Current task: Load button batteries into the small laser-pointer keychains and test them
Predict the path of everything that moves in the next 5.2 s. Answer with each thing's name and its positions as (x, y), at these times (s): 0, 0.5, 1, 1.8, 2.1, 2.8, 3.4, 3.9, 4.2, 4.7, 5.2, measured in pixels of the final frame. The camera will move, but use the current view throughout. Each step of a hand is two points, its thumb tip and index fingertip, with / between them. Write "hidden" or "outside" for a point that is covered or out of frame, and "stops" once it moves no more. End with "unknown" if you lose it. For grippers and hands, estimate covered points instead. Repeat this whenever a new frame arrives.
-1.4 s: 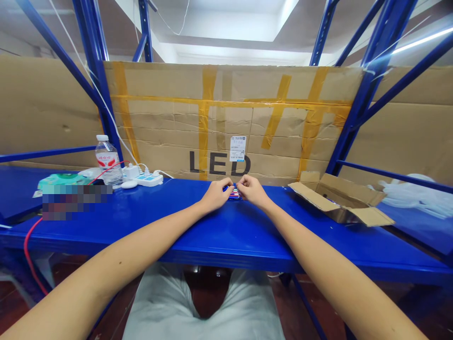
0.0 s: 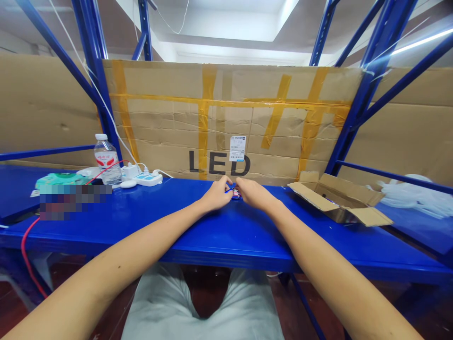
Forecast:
left hand: (230, 192)/(233, 186) (229, 189)/(228, 185) (231, 181)/(228, 184) (209, 162)/(226, 173) stops

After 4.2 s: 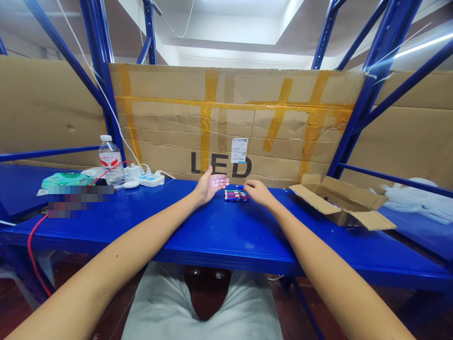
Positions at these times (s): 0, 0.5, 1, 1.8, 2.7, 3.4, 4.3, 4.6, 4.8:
right hand: (245, 187)/(244, 192) (245, 187)/(246, 192) (246, 185)/(246, 190) (249, 183)/(254, 189) (247, 185)/(250, 192) (247, 184)/(249, 191) stops

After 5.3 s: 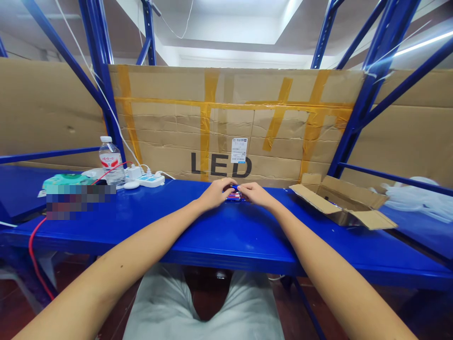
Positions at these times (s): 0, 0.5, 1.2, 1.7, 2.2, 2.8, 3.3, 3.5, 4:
left hand: (233, 189)/(237, 186) (229, 187)/(231, 186) (228, 187)/(230, 186) (228, 189)/(230, 189) (228, 188)/(231, 188) (215, 189)/(217, 190) stops
right hand: (237, 186)/(244, 196) (244, 193)/(243, 187) (247, 187)/(241, 188) (246, 192)/(240, 191) (245, 191)/(239, 191) (251, 192)/(248, 195) (260, 197)/(252, 197) stops

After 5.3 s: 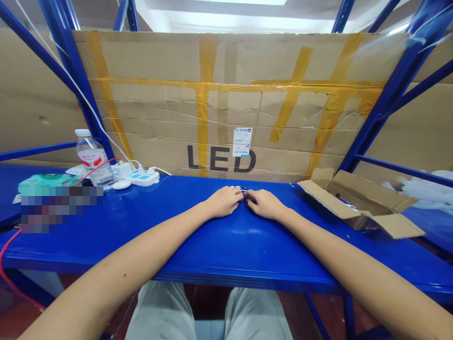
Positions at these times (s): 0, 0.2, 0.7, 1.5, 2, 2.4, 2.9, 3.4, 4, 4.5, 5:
blue laser-pointer keychain: (239, 201) (241, 203) (245, 208) (249, 202) (250, 206) (244, 203) (242, 206) (240, 206) (241, 206) (238, 205) (238, 203)
end cap with keychain clasp: (246, 200) (246, 202) (249, 210) (255, 203) (255, 204) (249, 201) (248, 203) (248, 202) (247, 203) hidden hidden
left hand: (238, 203)/(242, 202) (237, 204)/(243, 206) (241, 213)/(242, 215) (246, 206)/(251, 205) (250, 206)/(252, 205) (244, 203)/(251, 202) (239, 209)/(241, 206) (237, 209)/(237, 209) (239, 207)/(241, 209) stops
right hand: (249, 201)/(247, 202) (248, 204)/(248, 206) (248, 212)/(251, 216) (251, 201)/(256, 207) (248, 209)/(250, 206) (244, 206)/(246, 207) (246, 206)/(242, 206) (248, 206)/(242, 206) (246, 205)/(238, 205) (244, 210)/(240, 209) (249, 202)/(245, 204)

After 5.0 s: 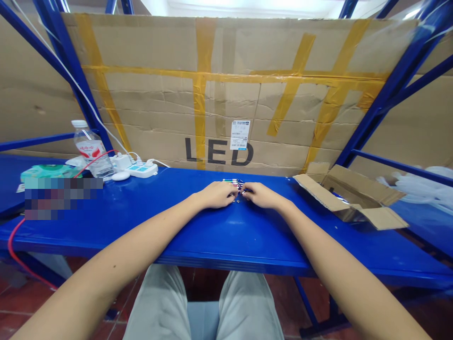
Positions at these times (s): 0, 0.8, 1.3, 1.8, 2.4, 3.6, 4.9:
blue laser-pointer keychain: (233, 195) (227, 187) (227, 188) (230, 194) (235, 196) (219, 192) (218, 213)
left hand: (235, 198)/(235, 200) (231, 187)/(232, 189) (230, 187)/(231, 188) (236, 200)/(237, 200) (237, 199)/(237, 203) (217, 197)/(217, 197) (223, 196)/(221, 196)
right hand: (244, 194)/(241, 196) (240, 200)/(235, 203) (240, 201)/(233, 203) (245, 198)/(242, 201) stops

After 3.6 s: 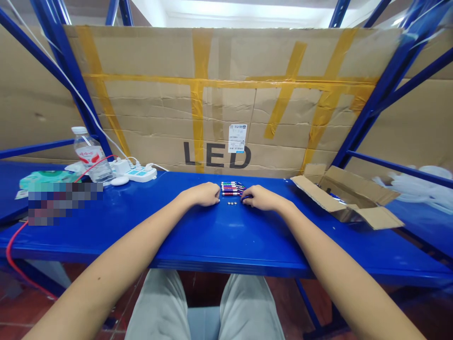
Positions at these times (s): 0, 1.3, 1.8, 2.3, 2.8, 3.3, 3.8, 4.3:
blue laser-pointer keychain: (217, 195) (217, 216) stops
end cap with keychain clasp: (244, 197) (245, 196) hidden hidden hidden (239, 188) (237, 186) (235, 183)
left hand: (216, 200)/(216, 200) (222, 199)/(220, 199) (230, 200)/(233, 204) (229, 206)/(231, 208) (228, 208)/(231, 210) (240, 191)/(242, 187) (234, 186)/(235, 186) (234, 185)/(236, 186)
right hand: (245, 202)/(240, 203) (245, 200)/(243, 202) (240, 196)/(237, 199) (238, 203)/(235, 206) (237, 205)/(234, 208) (237, 187)/(239, 191) (236, 189)/(228, 183) (237, 188)/(228, 183)

